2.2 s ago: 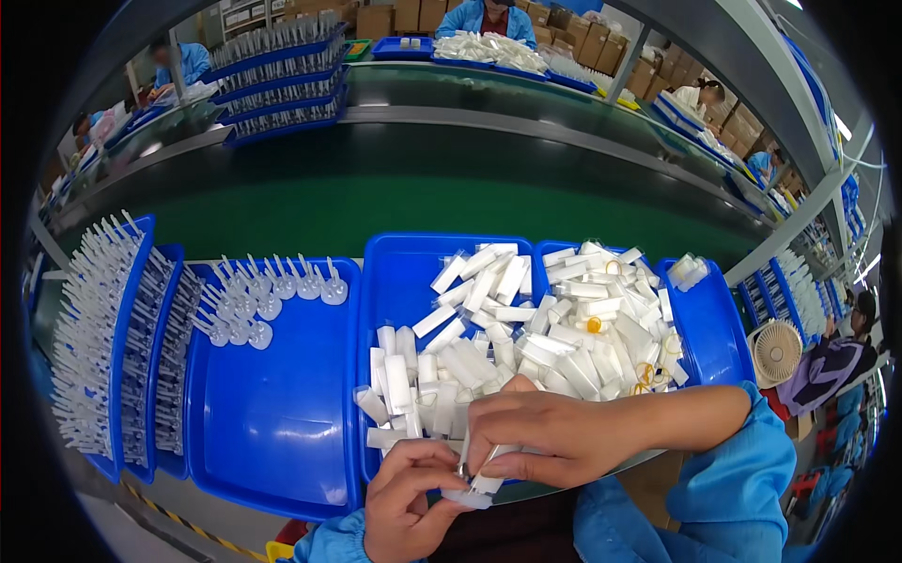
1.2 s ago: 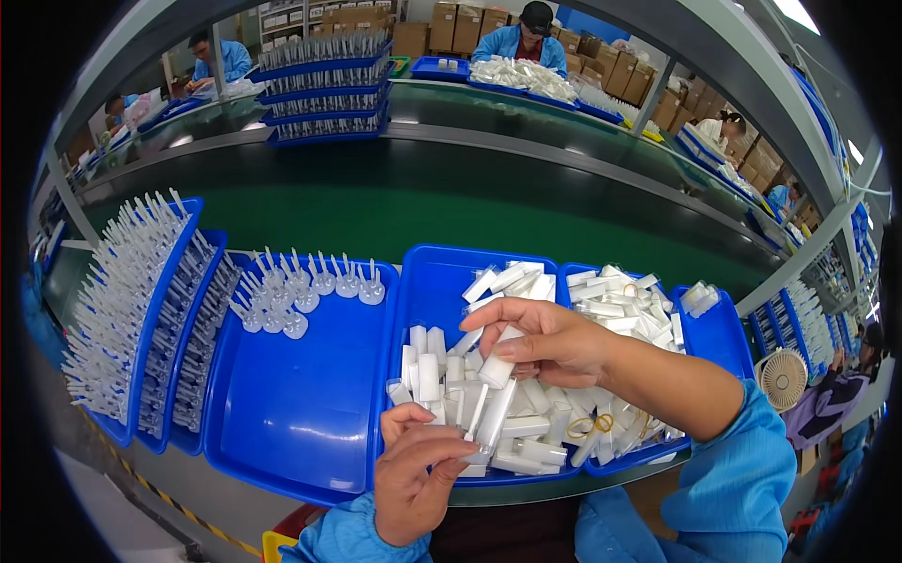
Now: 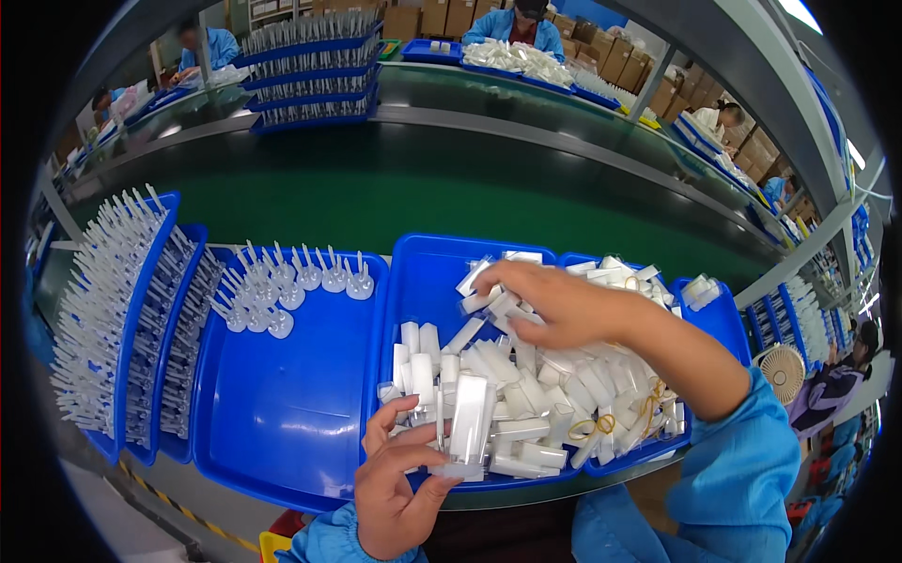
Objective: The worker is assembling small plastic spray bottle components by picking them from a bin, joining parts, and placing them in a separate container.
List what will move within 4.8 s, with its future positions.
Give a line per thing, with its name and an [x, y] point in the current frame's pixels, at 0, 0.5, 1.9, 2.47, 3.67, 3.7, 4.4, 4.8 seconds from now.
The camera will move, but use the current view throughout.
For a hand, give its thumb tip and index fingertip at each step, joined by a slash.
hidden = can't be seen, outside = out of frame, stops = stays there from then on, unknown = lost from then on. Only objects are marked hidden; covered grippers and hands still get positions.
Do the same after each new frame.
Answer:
clear round pronged base: [457, 469] [472, 478] [447, 471] [474, 475] [537, 502] [538, 503] [604, 541] [565, 510]
white plastic sleeve: [481, 298] [480, 343] [455, 423] [500, 426] hidden hidden hidden hidden
white plastic sleeve: [503, 303] hidden [459, 298] [475, 360] [533, 461] [533, 462] hidden hidden
left hand: [467, 475]/[444, 461] [467, 475]/[471, 468] [452, 473]/[433, 465] [478, 474]/[479, 462] [516, 502]/[496, 480] [518, 500]/[488, 474] [567, 554]/[566, 532] [554, 521]/[543, 503]
right hand: [515, 325]/[481, 288] [468, 343]/[447, 283] [472, 310]/[465, 285] [460, 341]/[431, 320] [523, 449]/[517, 441] [524, 450]/[518, 442] outside [574, 431]/[586, 423]

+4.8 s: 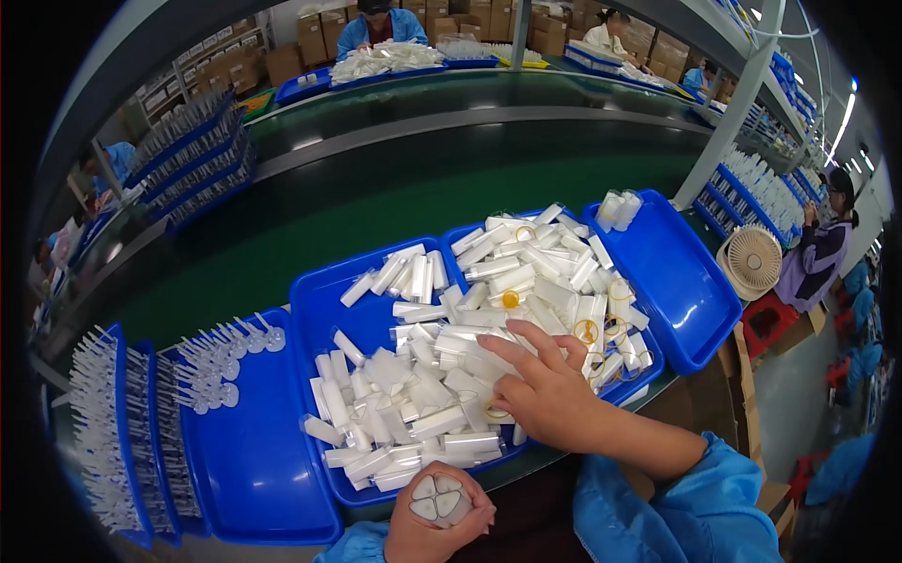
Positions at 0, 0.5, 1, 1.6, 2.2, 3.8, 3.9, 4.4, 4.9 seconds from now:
clear round pronged base: [441, 507] [419, 519] [387, 534] [668, 217] [634, 205] [619, 207] stops
clear round pronged base: hidden hidden hidden hidden [208, 379] [399, 489] [410, 490] [369, 481] [345, 473]
white plastic sleeve: [358, 290] [358, 290] [358, 290] [358, 290] [358, 290] [403, 409] [410, 420] [368, 432] [340, 427]
white plastic sleeve: hidden hidden hidden hidden hidden [337, 307] [337, 307] [337, 307] [363, 318]
yellow rubber band: [498, 410] [528, 531] [455, 535] hidden hidden hidden hidden hidden hidden
left hand: [491, 509]/[471, 494] outside [434, 540]/[310, 422] [293, 469]/[276, 426] [221, 392]/[216, 378] [400, 492]/[401, 482] [408, 498]/[412, 489] [377, 481]/[350, 468] [360, 478]/[337, 463]
right hand: [503, 408]/[509, 397] [547, 475]/[563, 502] [571, 513]/[494, 521] [656, 224]/[664, 205] [631, 183]/[642, 179] [383, 393]/[399, 391] [391, 403]/[405, 403] [365, 353]/[353, 336] [382, 316]/[363, 304]

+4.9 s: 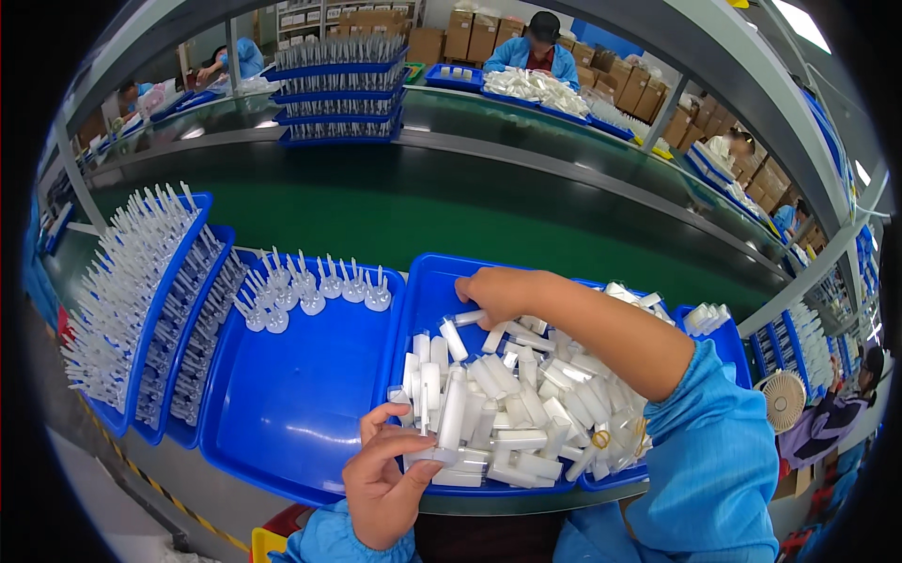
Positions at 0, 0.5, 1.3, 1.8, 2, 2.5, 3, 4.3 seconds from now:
clear round pronged base: [434, 456] [467, 467] [483, 483] [459, 466] [450, 465] [468, 465] [492, 487] [488, 486]
white plastic sleeve: [452, 411] [488, 430] hidden hidden hidden hidden hidden hidden
white plastic sleeve: [469, 318] [472, 345] [507, 444] [461, 416] [466, 420] [489, 424] hidden hidden
white plastic sleeve: [495, 336] [495, 336] [495, 336] [480, 339] [465, 310] [496, 367] [518, 420] [516, 442]
white plastic sleeve: hidden hidden [520, 297] [520, 297] [520, 297] [520, 297] [520, 297] [497, 380]
left hand: [447, 465]/[432, 443] [469, 468]/[476, 459] [487, 471]/[464, 464] [459, 470]/[442, 456] [456, 473]/[447, 459] [472, 466]/[480, 461] [486, 495]/[482, 486] [487, 493]/[487, 483]
right hand: [486, 323]/[471, 305] [445, 353]/[449, 332] [500, 446]/[499, 439] [494, 336]/[482, 332] [472, 319]/[462, 314] [487, 350]/[475, 347] [508, 430]/[512, 415] [485, 349]/[463, 345]

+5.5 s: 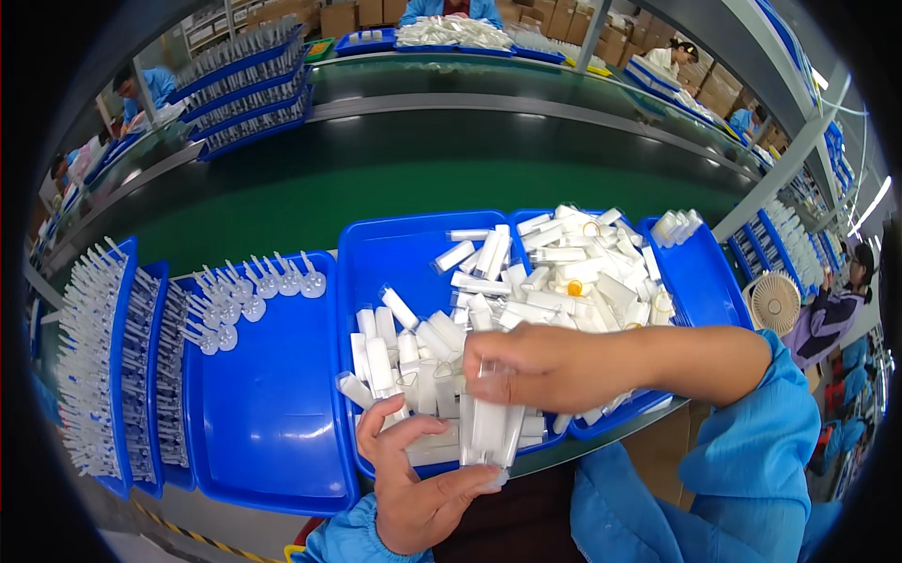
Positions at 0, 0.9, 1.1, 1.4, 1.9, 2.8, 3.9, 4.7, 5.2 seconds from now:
clear round pronged base: [483, 477] [490, 497] [492, 488] [467, 462] [437, 434] [427, 443] [692, 229] stops
clear round pronged base: hidden hidden hidden hidden hidden [210, 347] [215, 337] [279, 420] [371, 439]
white plastic sleeve: [454, 256] [454, 256] [454, 256] [454, 256] [454, 256] [454, 256] [454, 256] [454, 256] [401, 282]
yellow rubber band: hidden [640, 334] [644, 333] [605, 321] [505, 393] [475, 519] hidden hidden hidden
yellow rubber band: hidden [630, 366] [618, 356] [597, 340] [497, 400] [547, 320] stops
left hand: [491, 485]/[483, 477] [562, 516]/[546, 489] [560, 503]/[544, 481] [541, 470]/[518, 460] [491, 433]/[462, 408] [469, 468]/[381, 352] [210, 365]/[207, 333] [279, 429]/[266, 421] [394, 437]/[386, 425]
right hand: [475, 390]/[483, 391] [618, 390]/[643, 367] [616, 358]/[632, 350] [612, 311]/[616, 308] [521, 379]/[523, 371] outside [695, 216]/[705, 220] [498, 260]/[472, 246] [392, 274]/[374, 244]

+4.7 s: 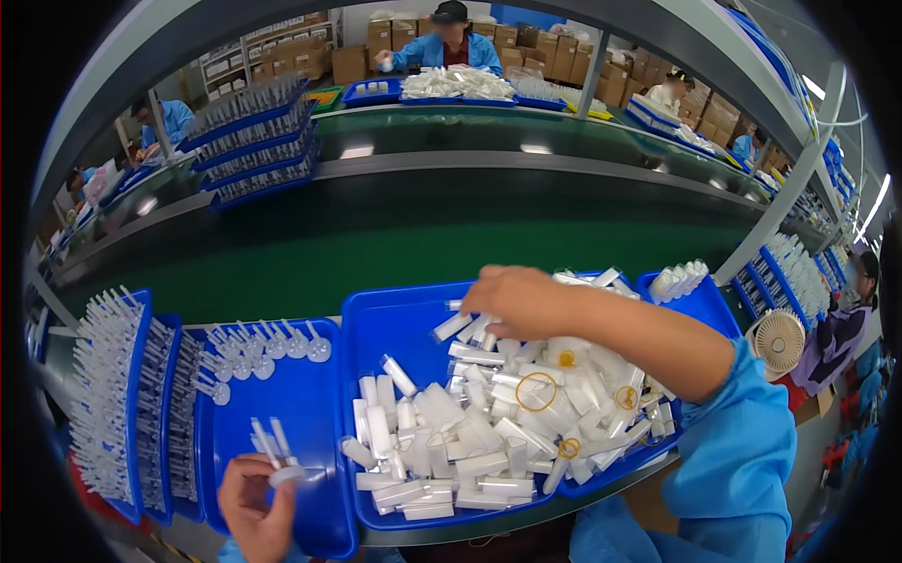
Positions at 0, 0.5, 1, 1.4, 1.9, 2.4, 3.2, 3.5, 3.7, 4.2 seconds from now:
clear round pronged base: [286, 474] [366, 499] [387, 505] [410, 541] [379, 503] [365, 494] [361, 514] [379, 507] [395, 515] [430, 540]
white plastic sleeve: [452, 325] [396, 360] [410, 415] [441, 457] [394, 456] [390, 456] [375, 467] [405, 463] [423, 469] hidden
white plastic sleeve: [399, 376] [399, 376] [399, 376] [399, 376] [399, 376] [399, 376] [393, 356] [397, 369] [410, 401] [474, 464]
left hand: [286, 480]/[274, 473] [389, 495]/[382, 485] [413, 496]/[415, 483] [445, 525]/[432, 514] [425, 502]/[399, 490] [402, 493]/[385, 472] [391, 511]/[359, 494] [412, 507]/[402, 493] [424, 504]/[425, 492] [455, 532]/[447, 522]
right hand: [495, 329]/[469, 316] [390, 350]/[374, 319] [418, 397]/[415, 388] [446, 424]/[451, 428] [408, 438]/[414, 436] [399, 434]/[406, 435] [407, 373]/[397, 345] [375, 378]/[366, 330] [391, 400]/[374, 369] [459, 453]/[463, 447]

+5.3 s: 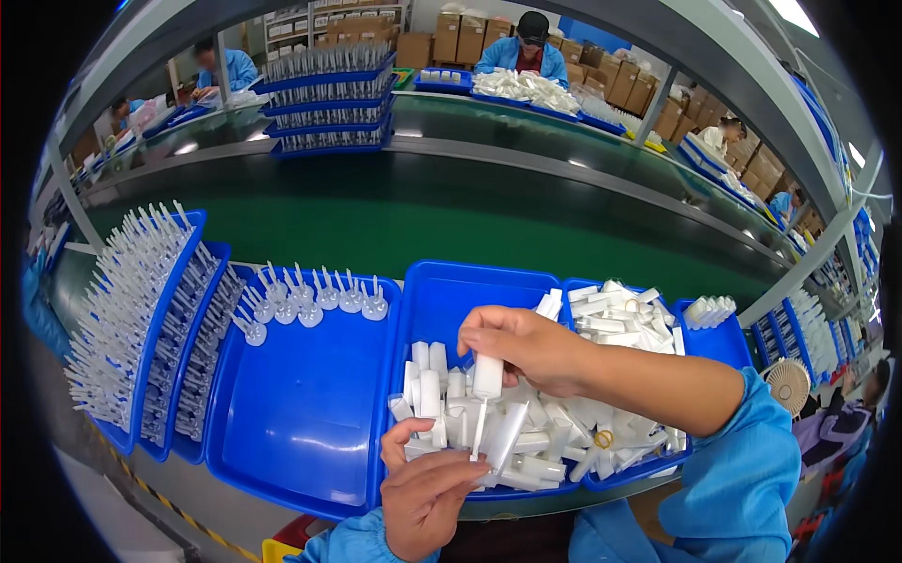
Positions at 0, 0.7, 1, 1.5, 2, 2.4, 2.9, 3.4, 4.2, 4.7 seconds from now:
clear round pronged base: [476, 476] [497, 496] [499, 503] [455, 471] [474, 478] [488, 491] [502, 515] [505, 511] [514, 502] [507, 517]
white plastic sleeve: [506, 436] [525, 460] hidden hidden hidden hidden hidden hidden hidden hidden
white plastic sleeve: [488, 373] [522, 397] [515, 458] [469, 423] [492, 436] hidden hidden hidden hidden hidden
white plastic sleeve: hidden [524, 315] [524, 315] [522, 319] [475, 377] [511, 384] [537, 404] [532, 416] [528, 473] hidden
left hand: [475, 474]/[481, 467] [492, 492]/[501, 488] [500, 491]/[485, 482] [462, 473]/[447, 463] [474, 478]/[478, 472] [493, 497]/[491, 484] [505, 518]/[510, 511] [507, 519]/[511, 510] [518, 508]/[471, 467] [522, 527]/[543, 496]
right hand: [463, 336]/[465, 354] [506, 383]/[508, 381] [506, 451]/[506, 450] [534, 318]/[523, 307] [494, 380]/[467, 372] [526, 435]/[492, 415] [522, 449]/[525, 425] [516, 434]/[512, 423] [506, 481]/[487, 465] [499, 541]/[452, 508]

